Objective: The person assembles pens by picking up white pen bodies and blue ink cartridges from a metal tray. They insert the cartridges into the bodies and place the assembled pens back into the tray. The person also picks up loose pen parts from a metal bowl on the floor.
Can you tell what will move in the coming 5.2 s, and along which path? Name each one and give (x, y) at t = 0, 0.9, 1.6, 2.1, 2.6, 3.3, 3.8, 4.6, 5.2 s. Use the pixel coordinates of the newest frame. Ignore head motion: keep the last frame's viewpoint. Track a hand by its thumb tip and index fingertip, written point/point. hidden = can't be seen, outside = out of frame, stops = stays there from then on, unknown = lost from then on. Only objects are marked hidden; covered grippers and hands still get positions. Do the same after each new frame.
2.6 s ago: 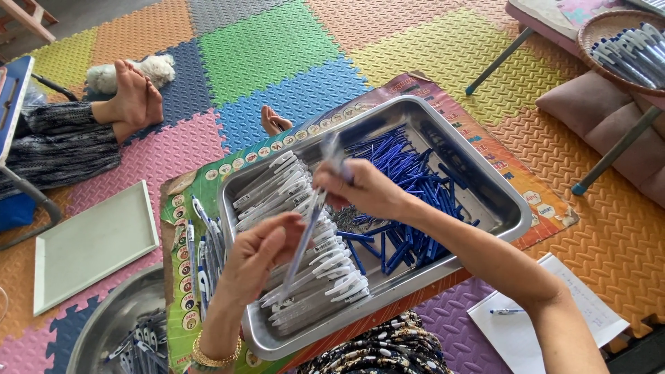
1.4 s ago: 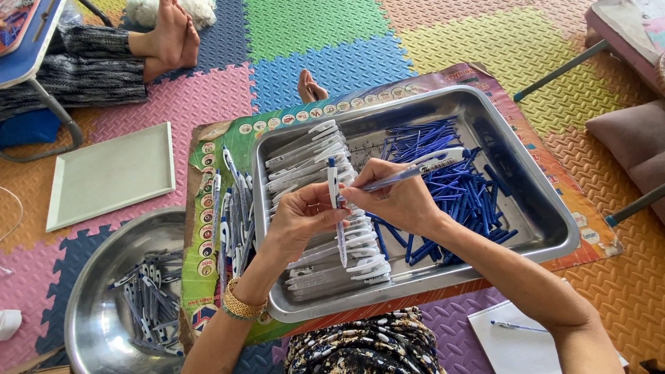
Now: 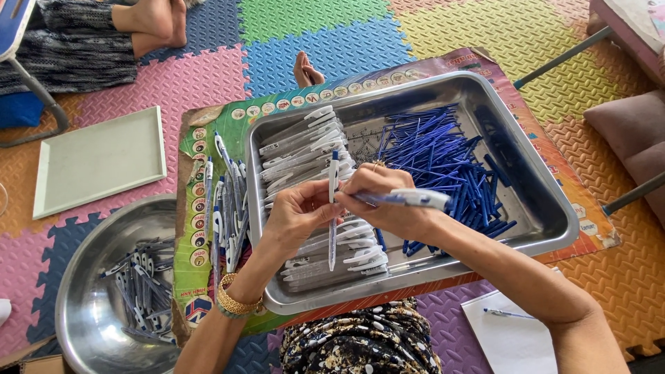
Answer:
white and blue retractable pen: (400, 198) (410, 91) (451, 101) (486, 76) (480, 83) (500, 68) (482, 79) (486, 110) (424, 141)
white pen body: (332, 211) (337, 234) (338, 241) (337, 186) (336, 172) hidden hidden hidden hidden
white pen body: (208, 202) (208, 202) (208, 202) (208, 202) (208, 202) (208, 202) (212, 204) (191, 158) (340, 191)
left hand: (348, 207)/(344, 183) (348, 236)/(354, 184) (350, 238)/(360, 192) (339, 189)/(345, 188) (339, 179)/(345, 178) (384, 173)/(387, 171) (223, 180)/(209, 159) (204, 168)/(192, 151) (344, 190)/(347, 163)
right hand: (342, 193)/(349, 193) (380, 123)/(380, 145) (431, 138)/(412, 137) (456, 100)/(447, 115) (456, 104)/(446, 123) (471, 95)/(462, 110) (468, 95)/(463, 96) (435, 124)/(436, 139) (362, 166)/(364, 158)

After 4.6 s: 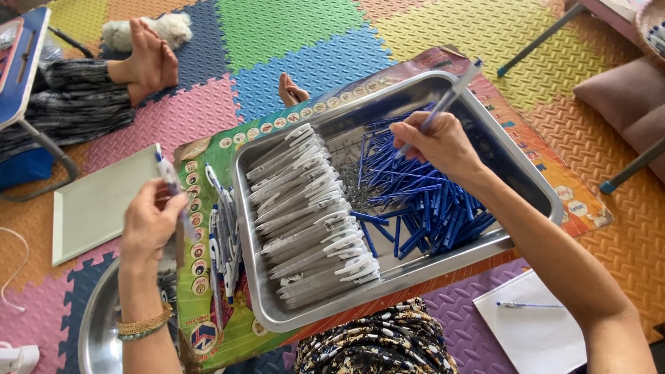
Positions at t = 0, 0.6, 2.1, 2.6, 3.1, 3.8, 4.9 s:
white and blue retractable pen: (442, 107) (384, 145) (369, 94) (420, 103) (372, 121) (395, 132) (398, 124)
white pen body: (175, 191) (311, 204) (328, 226) (334, 208) (310, 156) (302, 196) hidden
left hand: (189, 199)/(177, 184) (317, 203)/(319, 176) (339, 223)/(343, 187) (338, 217)/(349, 192) (332, 165)/(340, 156) (291, 213)/(300, 204) (217, 256)/(209, 235)
right hand: (397, 127)/(401, 141) (330, 178)/(331, 170) (351, 132)/(352, 150) (419, 120)/(421, 114) (366, 143)/(357, 157) (397, 156)/(404, 155) (399, 142)/(405, 142)

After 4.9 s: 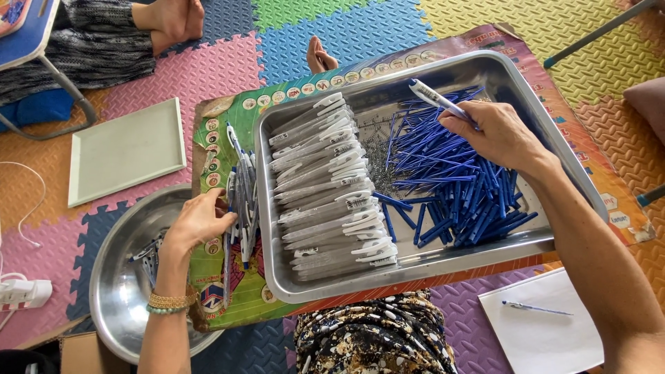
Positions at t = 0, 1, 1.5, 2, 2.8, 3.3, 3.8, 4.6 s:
white and blue retractable pen: (445, 104) (338, 170) (454, 112) (437, 128) (422, 186) (409, 90) (472, 73) (395, 115)
white pen body: (231, 208) (306, 140) (349, 163) (354, 167) (354, 175) (367, 197) (356, 194) (348, 172)
left hand: (235, 219)/(227, 197) (294, 122)/(305, 101) (355, 166)/(355, 134) (364, 173)/(362, 144) (367, 171)/(365, 150) (380, 199)/(383, 166) (368, 195)/(367, 163) (349, 174)/(355, 158)
right hand: (444, 123)/(448, 125) (342, 190)/(342, 205) (383, 130)/(381, 135) (369, 156)/(370, 146) (361, 167)/(366, 166) (393, 123)/(402, 140) (471, 90)/(485, 103) (433, 114)/(424, 115)

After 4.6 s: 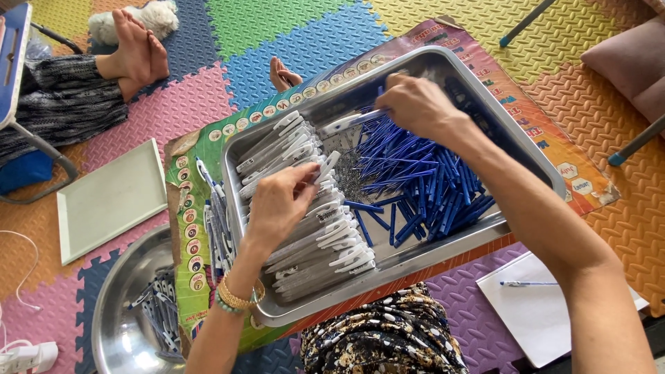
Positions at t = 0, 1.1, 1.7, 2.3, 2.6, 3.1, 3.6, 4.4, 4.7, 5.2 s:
white and blue retractable pen: (353, 122) (365, 114) (364, 143) (365, 150) (378, 136) (370, 119) (399, 106) (327, 198) (400, 137) (357, 142)
white pen body: (314, 185) (281, 149) (290, 195) hidden hidden hidden hidden hidden hidden hidden
white pen body: hidden hidden hidden hidden hidden (213, 238) (206, 200) (296, 229) (297, 212) (302, 212)
left hand: (315, 187)/(318, 170) (297, 153)/(303, 152) (296, 203)/(302, 191) (267, 198)/(269, 178) (210, 215)/(200, 197) (232, 233)/(220, 222) (187, 188)/(186, 167) (308, 211)/(318, 188) (296, 201)/(301, 179) (312, 215)/(305, 180)
right hand: (389, 114)/(381, 116) (368, 135)/(367, 136) (376, 148)/(394, 144) (396, 140)/(365, 140) (411, 125)/(380, 125) (396, 118)/(373, 105) (330, 136)/(343, 159) (309, 186)/(296, 181) (323, 139)/(325, 168) (305, 190)/(306, 181)

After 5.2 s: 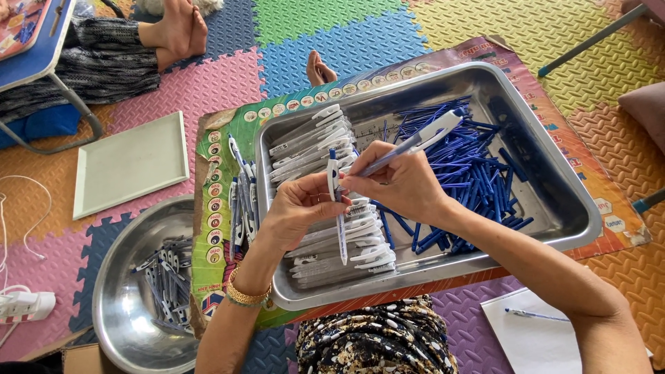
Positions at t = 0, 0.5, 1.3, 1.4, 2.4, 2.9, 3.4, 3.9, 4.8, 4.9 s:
white and blue retractable pen: (410, 145) (408, 150) (409, 117) (376, 137) (405, 107) (396, 119) (418, 110) (414, 115) (472, 101) (480, 90)
white pen body: (338, 206) (337, 203) (334, 210) (338, 216) (337, 159) (324, 139) (276, 131) (302, 129) hidden hidden
left hand: (348, 210)/(345, 174) (350, 209)/(344, 175) (346, 211)/(347, 179) (349, 215)/(351, 181) (349, 163)/(363, 161) (343, 150)/(355, 151) (294, 131)/(306, 135) (311, 134)/(318, 119) (368, 149)/(371, 144) (362, 145)/(365, 130)
right hand: (350, 184)/(352, 176) (346, 186)/(347, 179) (359, 149)/(354, 142) (351, 161)/(346, 159) (392, 134)/(381, 150) (384, 150)/(384, 168) (415, 136)/(417, 142) (417, 132)/(433, 144) (474, 122)/(483, 126) (480, 111)/(485, 110)

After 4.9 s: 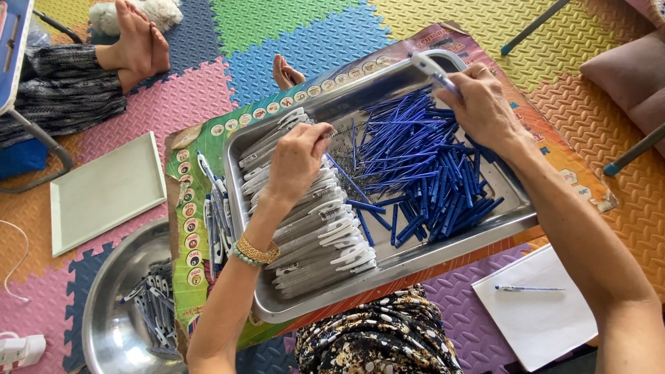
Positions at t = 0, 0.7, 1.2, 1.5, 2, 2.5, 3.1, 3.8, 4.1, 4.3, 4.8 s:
white and blue retractable pen: (436, 75) (337, 174) (383, 110) (404, 90) (423, 101) (430, 77) (391, 135) (394, 153) (400, 131) stops
thin blue ink cartridge: (348, 179) (339, 173) (388, 91) (415, 66) hidden hidden hidden hidden hidden hidden hidden
left hand: (329, 143)/(330, 128) (318, 140)/(317, 134) (346, 149)/(348, 145) (350, 144)/(353, 143) (355, 140)/(361, 141) (390, 120)/(394, 116) (350, 139)/(350, 130) (458, 221)/(455, 213) (404, 193)/(410, 184) (364, 201)/(373, 196) (360, 208)/(369, 207)
right hand: (439, 95)/(445, 93) (363, 188)/(354, 170) (388, 132)/(387, 142) (404, 111)/(408, 116) (425, 117)/(430, 108) (425, 103)/(429, 94) (400, 153)/(395, 132) (411, 163)/(401, 151) (409, 145)/(407, 131) (407, 145)/(406, 132) (404, 145)/(403, 134)

